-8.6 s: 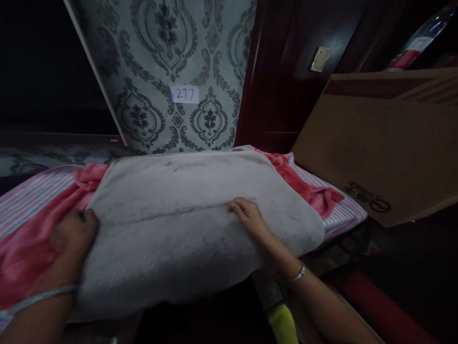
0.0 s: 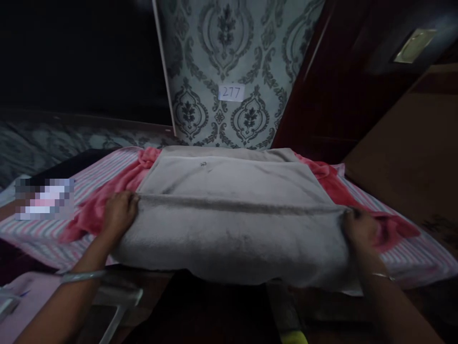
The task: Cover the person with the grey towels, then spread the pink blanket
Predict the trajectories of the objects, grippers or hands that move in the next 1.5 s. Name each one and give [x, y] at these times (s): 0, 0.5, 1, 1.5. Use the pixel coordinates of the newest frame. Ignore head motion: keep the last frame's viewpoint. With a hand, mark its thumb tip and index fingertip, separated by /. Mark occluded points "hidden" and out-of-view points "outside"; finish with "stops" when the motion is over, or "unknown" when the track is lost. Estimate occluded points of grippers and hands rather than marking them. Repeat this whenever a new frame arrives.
grey plush towel: [233, 212] [223, 214] [218, 209] [217, 205]
left hand: [136, 197]/[135, 199] [190, 205]/[195, 205] [194, 199]/[198, 201] [193, 202]/[195, 201]
right hand: [346, 206]/[341, 209] [238, 209]/[231, 202] [244, 204]/[239, 202] [321, 207]/[314, 204]

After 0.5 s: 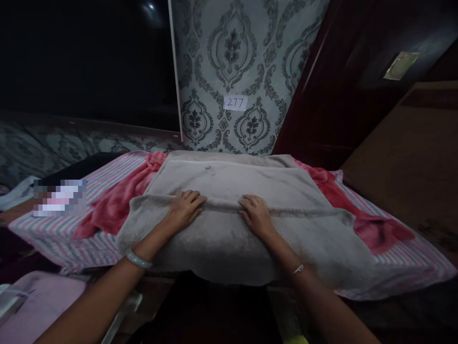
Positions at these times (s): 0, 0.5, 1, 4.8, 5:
grey plush towel: [229, 215] [222, 210] [221, 207] [232, 207] [233, 208]
left hand: [199, 205]/[202, 205] [201, 200]/[204, 203] [200, 203]/[201, 202] [187, 162]/[185, 166] unknown
right hand: [242, 210]/[237, 204] [249, 206]/[243, 204] [322, 210]/[316, 207] [295, 181]/[294, 184] [306, 162]/[305, 165]

